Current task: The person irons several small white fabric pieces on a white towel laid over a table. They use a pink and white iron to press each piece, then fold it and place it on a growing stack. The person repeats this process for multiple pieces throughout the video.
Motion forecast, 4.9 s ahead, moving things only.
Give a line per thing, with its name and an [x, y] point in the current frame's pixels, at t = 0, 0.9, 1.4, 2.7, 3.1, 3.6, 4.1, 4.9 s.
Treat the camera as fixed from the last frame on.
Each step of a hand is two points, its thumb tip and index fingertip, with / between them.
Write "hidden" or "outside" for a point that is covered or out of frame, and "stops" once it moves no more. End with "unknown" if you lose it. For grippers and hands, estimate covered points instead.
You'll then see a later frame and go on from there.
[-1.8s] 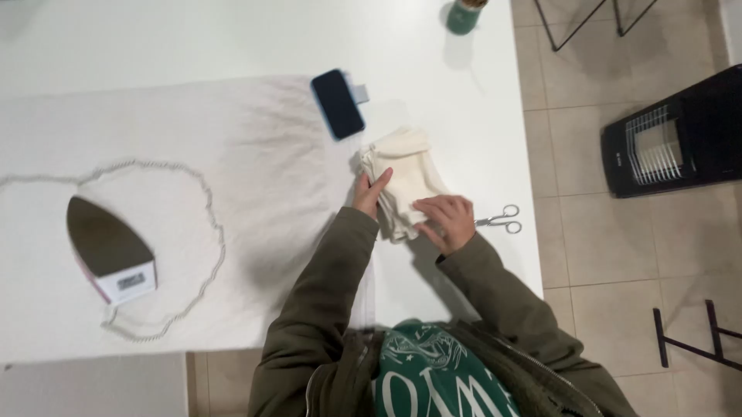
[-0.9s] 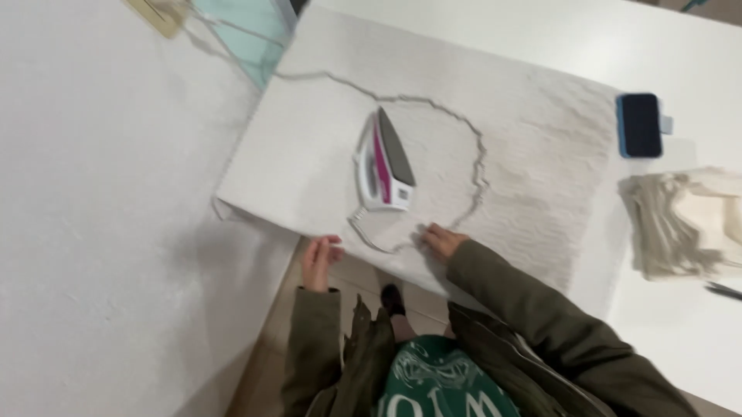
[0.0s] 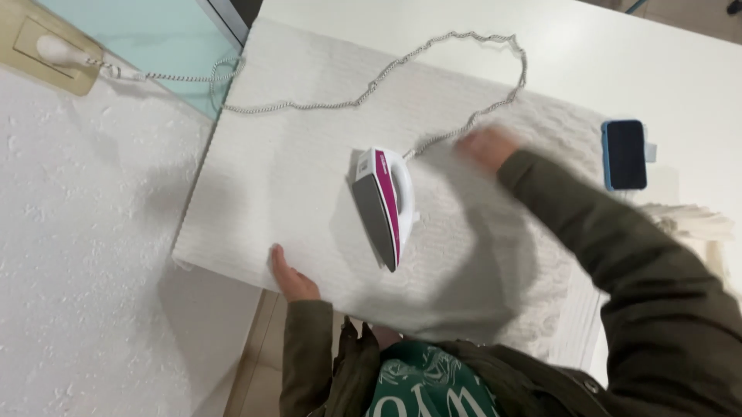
pink and white iron: [385, 204] [435, 169] [454, 183] stops
small white fabric piece: hidden hidden [733, 307] [473, 298] [378, 268] [357, 260] [346, 275] [343, 265]
left hand: [291, 270]/[277, 248] [300, 247]/[302, 229] [342, 166]/[341, 152] [429, 291]/[439, 276] [344, 244]/[342, 245] [331, 238]/[323, 230] [367, 285]/[365, 255] [337, 267]/[333, 240]
right hand: [469, 146]/[459, 141] [443, 202]/[442, 180] [655, 297]/[672, 289] [539, 340]/[546, 334] [423, 263]/[425, 261] [400, 243]/[410, 244] [338, 286]/[349, 255] [368, 261]/[368, 252]

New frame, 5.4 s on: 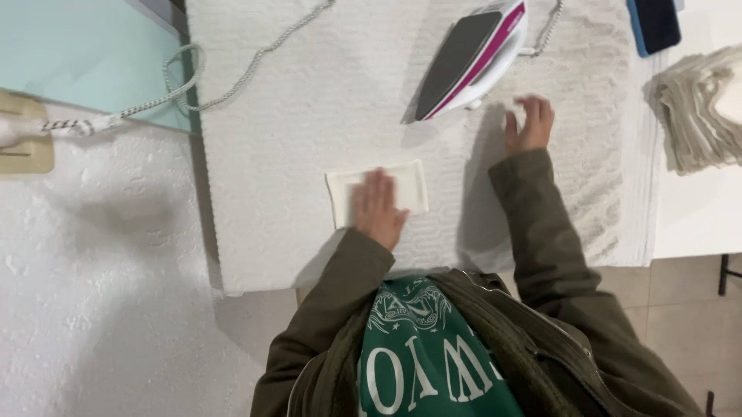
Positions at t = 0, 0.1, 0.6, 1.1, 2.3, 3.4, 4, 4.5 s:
pink and white iron: [473, 60] [473, 60] [450, 82] [382, 171] [360, 196] [344, 194] [347, 203] [325, 194]
left hand: [407, 209]/[388, 176] [432, 237]/[435, 206] [344, 232]/[345, 221] [334, 216]/[327, 224] [296, 234]/[295, 243] [316, 224]/[303, 201] [310, 211]/[294, 184] [293, 189]/[286, 160]
right hand: [512, 112]/[519, 107] [506, 99]/[508, 78] [462, 96]/[465, 70] [392, 178]/[405, 156] [367, 203]/[378, 182] [348, 193]/[368, 193] [348, 204]/[367, 208] [328, 196]/[351, 195]

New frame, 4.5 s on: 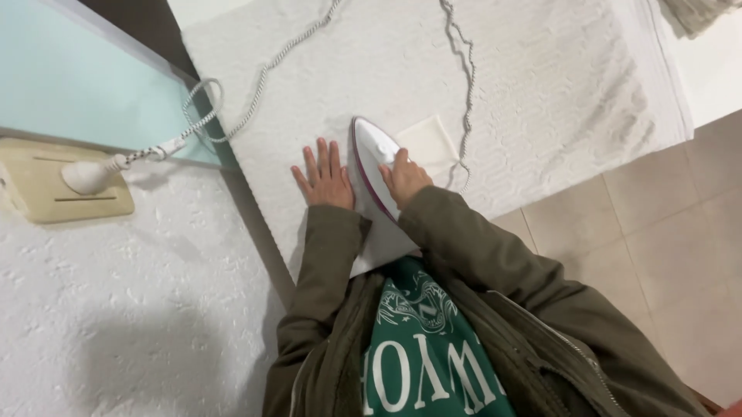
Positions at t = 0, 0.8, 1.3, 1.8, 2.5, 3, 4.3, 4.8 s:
pink and white iron: [380, 164] [393, 165] [402, 159] [417, 157] [426, 142] [437, 145] [485, 132] [441, 136]
left hand: [346, 168]/[336, 142] [343, 166]/[333, 139] [378, 175]/[367, 144] [378, 173]/[368, 142] [379, 174]/[370, 143] [380, 173]/[370, 142] [366, 170]/[349, 140] [323, 172]/[308, 149]
right hand: [382, 167]/[401, 161] [397, 166]/[415, 166] [409, 160]/[428, 159] [423, 155]/[440, 159] [431, 138]/[449, 144] [444, 141]/[461, 143] [493, 128]/[512, 133] [449, 126]/[467, 132]

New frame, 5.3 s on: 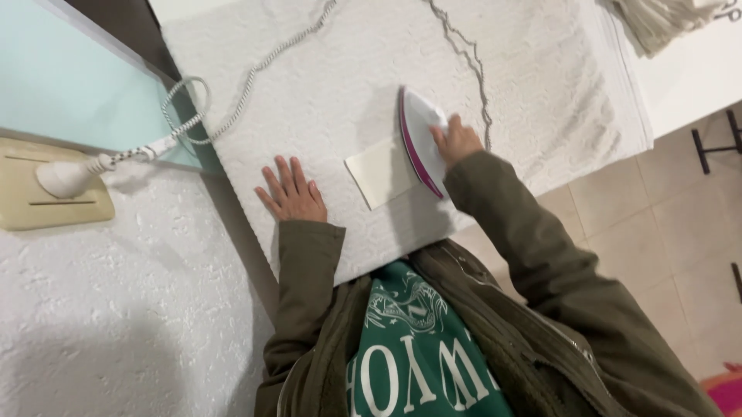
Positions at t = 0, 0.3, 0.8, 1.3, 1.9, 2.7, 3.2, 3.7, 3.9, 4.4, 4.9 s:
pink and white iron: [424, 137] [417, 145] [389, 167] [367, 163] [362, 167] [365, 181] [359, 169] [360, 172] [363, 175] [356, 167] [358, 174]
right hand: [433, 127]/[450, 130] [423, 136]/[439, 139] [395, 162]/[413, 157] [371, 159]/[389, 158] [365, 163]/[385, 164] [368, 177]/[388, 175] [363, 168]/[381, 167] [363, 169]/[381, 168] [368, 174]/[387, 171] [360, 166]/[378, 166] [364, 172]/[381, 171]

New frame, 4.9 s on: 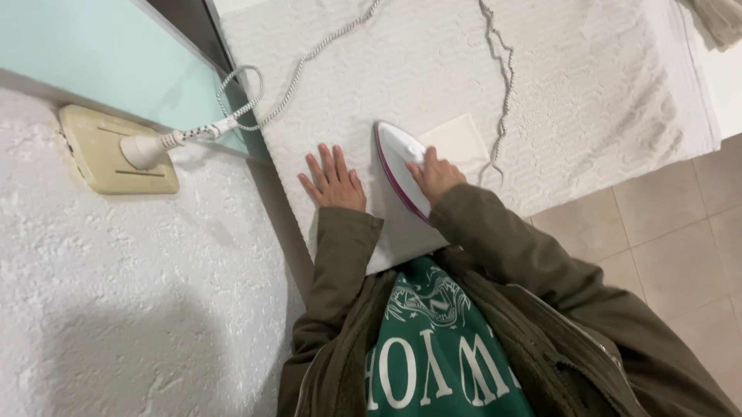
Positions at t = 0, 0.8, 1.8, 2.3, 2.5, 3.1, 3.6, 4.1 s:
pink and white iron: [405, 166] [403, 165] [415, 148] [428, 135] [439, 134] [451, 125] [459, 128] [458, 120]
left hand: [353, 172]/[335, 147] [351, 168]/[335, 144] [350, 167]/[334, 142] [407, 162]/[396, 133] [407, 163]/[395, 133] [407, 164]/[396, 135] [425, 150]/[407, 122] [441, 150]/[434, 120]
right hand: [410, 163]/[427, 163] [409, 165]/[428, 158] [421, 148]/[440, 149] [432, 136]/[451, 137] [444, 137]/[464, 132] [456, 125]/[474, 123] [463, 129]/[480, 131] [464, 120]/[478, 123]

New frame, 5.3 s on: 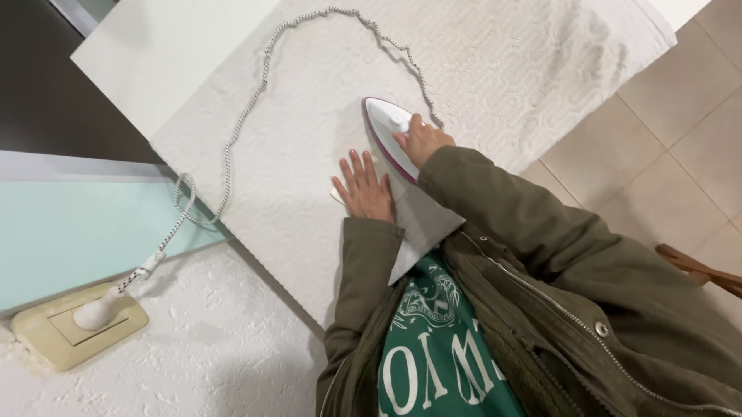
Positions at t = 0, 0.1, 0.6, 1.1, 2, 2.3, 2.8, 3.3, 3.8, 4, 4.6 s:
pink and white iron: [395, 136] [401, 142] [393, 134] [401, 138] [439, 129] [444, 114] [455, 120] [455, 120] [447, 108] [449, 105] [392, 144]
small white fabric piece: [383, 175] [383, 175] [383, 175] [383, 175] [383, 175] [380, 197] [370, 197] [351, 173] [377, 176] stops
left hand: [385, 176]/[364, 153] [385, 177]/[363, 153] [385, 175]/[364, 152] [386, 176]/[364, 152] [370, 189]/[344, 169] [344, 203]/[324, 190] [342, 207]/[331, 197] [333, 211]/[332, 203] [338, 223]/[346, 211] [332, 213]/[322, 195] [349, 205]/[348, 194]
right hand: [396, 133]/[418, 129] [403, 141]/[424, 136] [396, 131]/[417, 126] [402, 135]/[423, 128] [446, 120]/[463, 119] [434, 122]/[444, 88] [390, 149]/[383, 139] [400, 140]/[395, 141] [461, 100]/[470, 81] [448, 94]/[469, 92] [391, 137]/[414, 128]

